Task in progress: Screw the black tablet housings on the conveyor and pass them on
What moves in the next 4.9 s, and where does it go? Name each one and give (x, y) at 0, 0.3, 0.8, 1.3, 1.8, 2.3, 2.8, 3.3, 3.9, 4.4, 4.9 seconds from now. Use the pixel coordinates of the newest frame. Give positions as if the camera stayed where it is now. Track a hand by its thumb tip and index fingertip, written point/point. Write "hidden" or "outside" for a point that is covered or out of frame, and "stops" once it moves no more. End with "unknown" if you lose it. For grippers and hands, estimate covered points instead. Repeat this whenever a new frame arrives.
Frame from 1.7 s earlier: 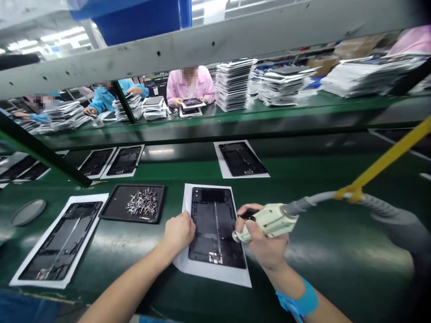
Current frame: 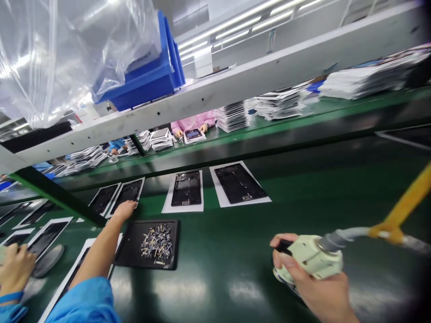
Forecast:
pale green electric screwdriver: (310, 257) (316, 249) (313, 247) (320, 252) (320, 252) (321, 251) (324, 251) (327, 248) (312, 244) (331, 249) (219, 237)
black tablet housing on white sheet: (128, 196) (180, 199) (249, 316) outside outside stops
left hand: (133, 207)/(137, 208) (169, 212)/(177, 210) outside outside (169, 232)/(172, 233) (186, 248)/(191, 249) (202, 268)/(205, 265) (213, 252)/(215, 256) (214, 252)/(216, 258) stops
right hand: (276, 250)/(278, 242) (283, 246)/(286, 237) (286, 246)/(286, 236) (284, 245)/(287, 237) (284, 246)/(289, 238) (285, 246)/(288, 238) (286, 249)/(290, 239) (289, 242)/(294, 234) (279, 239)/(284, 231) (286, 239)/(292, 232) (202, 243)/(205, 232)

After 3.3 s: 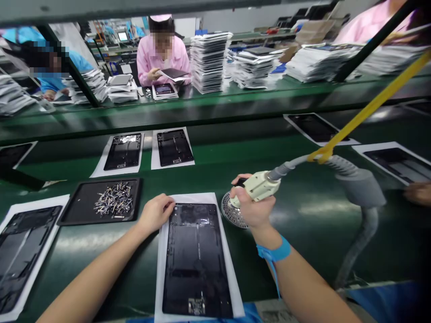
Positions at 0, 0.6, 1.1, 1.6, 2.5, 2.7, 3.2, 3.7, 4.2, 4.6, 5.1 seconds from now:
pale green electric screwdriver: (257, 188) (248, 186) (261, 187) (178, 189) (256, 186) (259, 182) (257, 183) (258, 183) (260, 183) (268, 186) (266, 192)
black tablet housing on white sheet: (196, 256) (196, 256) (196, 256) (196, 256) (194, 257) (194, 233) (194, 213) stops
left hand: (172, 203)/(173, 207) (172, 203)/(174, 208) (172, 203)/(174, 208) (173, 204)/(173, 210) (187, 204)/(184, 197) (191, 189)/(188, 191) (191, 176)/(189, 178) (191, 176)/(189, 179) (191, 177)/(189, 179) (210, 196)/(210, 191) (221, 212)/(221, 216)
right hand: (234, 187)/(238, 180) (227, 186)/(232, 179) (232, 184)/(237, 179) (161, 195)/(165, 186) (228, 184)/(235, 177) (235, 183)/(242, 175) (234, 182)/(240, 175) (235, 182)/(241, 175) (236, 182)/(242, 175) (240, 184)/(245, 178) (240, 192)/(243, 182)

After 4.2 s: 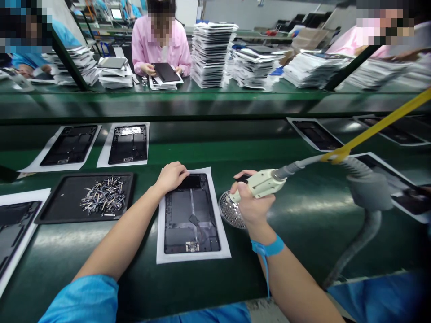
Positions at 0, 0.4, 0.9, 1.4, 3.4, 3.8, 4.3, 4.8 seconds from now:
pale green electric screwdriver: (261, 184) (272, 188) (271, 195) (269, 199) (220, 239) (257, 215) (254, 207) (249, 206)
black tablet housing on white sheet: (191, 212) (191, 212) (191, 212) (191, 212) (182, 215) (182, 186) (182, 119) (157, 142)
black tablet housing on white sheet: (128, 144) (128, 144) (128, 144) (128, 144) (128, 144) (128, 144) (128, 144) (73, 140)
left hand: (187, 173)/(186, 176) (207, 195)/(207, 189) (217, 211)/(218, 215) (218, 211)/(219, 215) (194, 178)/(190, 172) (182, 156)/(180, 158) (172, 110)/(174, 106) (73, 169)/(83, 165)
right hand: (237, 182)/(243, 175) (243, 184)/(248, 178) (243, 193)/(247, 182) (241, 197)/(242, 184) (194, 248)/(191, 229) (231, 218)/(229, 202) (227, 209)/(225, 195) (225, 203)/(224, 197)

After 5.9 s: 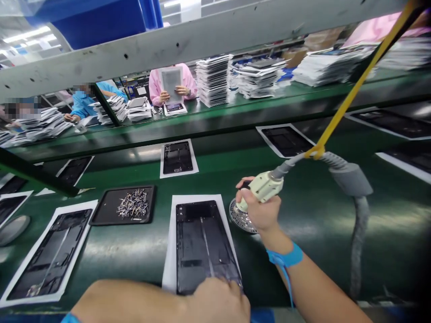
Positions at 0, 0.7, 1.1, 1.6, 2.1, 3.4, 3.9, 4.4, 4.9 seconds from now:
pale green electric screwdriver: (263, 188) (261, 190) (261, 190) (261, 190) (261, 191) (263, 190) (256, 193) (252, 193) (260, 192)
black tablet housing on white sheet: (205, 249) (214, 258) stops
left hand: (244, 307)/(232, 303) (153, 201)/(154, 204) (144, 201)/(144, 203) (145, 199)/(145, 201) (179, 213)/(183, 216) (182, 212)/(183, 214) (187, 206)/(183, 211) stops
right hand: (241, 188)/(243, 183) (238, 192)/(240, 188) (238, 192)/(241, 186) (238, 191)/(240, 186) (237, 192)/(240, 187) (240, 190)/(243, 186) (233, 193)/(238, 187) (232, 193)/(237, 187) (237, 191)/(241, 185)

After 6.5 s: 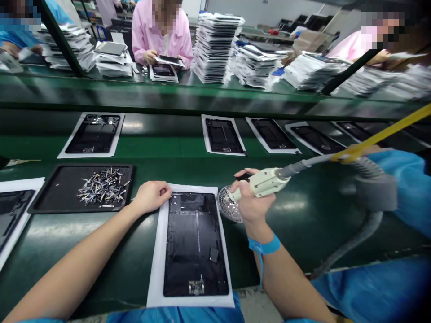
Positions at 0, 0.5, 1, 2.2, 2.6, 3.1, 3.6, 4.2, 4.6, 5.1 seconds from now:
pale green electric screwdriver: (263, 183) (261, 182) (268, 186) (225, 213) (216, 212) (251, 194) (247, 187) (244, 186) (268, 183) (263, 181)
black tablet housing on white sheet: (195, 241) (195, 241) (195, 241) (190, 198) (187, 197) (189, 197) (154, 118) (111, 127) stops
black tablet housing on white sheet: (223, 135) (223, 135) (223, 135) (223, 135) (223, 135) (223, 135) (223, 135) (199, 129) (204, 166) (195, 243)
left hand: (169, 191)/(167, 197) (169, 191)/(167, 196) (170, 190)/(168, 194) (185, 162)/(182, 164) (173, 193)/(159, 192) (154, 196)/(154, 194) (111, 126)/(112, 129) (181, 151)/(182, 154) (181, 191)/(183, 191) (192, 298)/(188, 290)
right hand: (238, 179)/(244, 174) (236, 180)/(243, 172) (241, 182)/(245, 176) (201, 217)/(204, 201) (193, 219)/(195, 204) (228, 193)/(231, 184) (226, 187)/(229, 179) (225, 186)/(228, 176) (245, 178)/(248, 173) (241, 178)/(244, 172)

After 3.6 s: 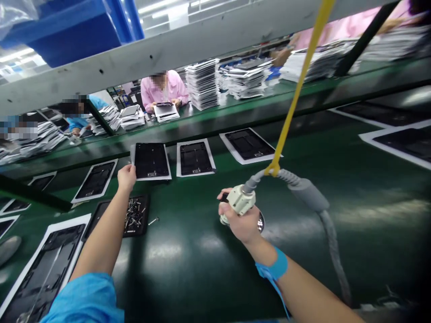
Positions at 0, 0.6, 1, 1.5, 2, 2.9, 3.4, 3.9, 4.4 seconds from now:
pale green electric screwdriver: (239, 200) (238, 200) (258, 194) (253, 193) (251, 192) (253, 194) (258, 192) stops
black tablet housing on white sheet: (151, 161) (121, 176) stops
black tablet housing on white sheet: (195, 158) (191, 157) (193, 188) (208, 263) stops
left hand: (132, 168)/(134, 169) (188, 175)/(190, 177) (188, 212)/(191, 212) outside/(209, 319) (155, 218)/(156, 223) (174, 220)/(178, 222) (180, 227)/(180, 223) (177, 214)/(178, 219) (177, 215)/(178, 219)
right hand: (220, 202)/(223, 195) (220, 202)/(221, 193) (235, 193)/(237, 187) (231, 192)/(235, 187) (231, 193)/(234, 188) (231, 194)/(233, 190) (234, 193)/(237, 188) (234, 191)/(239, 184) (234, 190)/(239, 184)

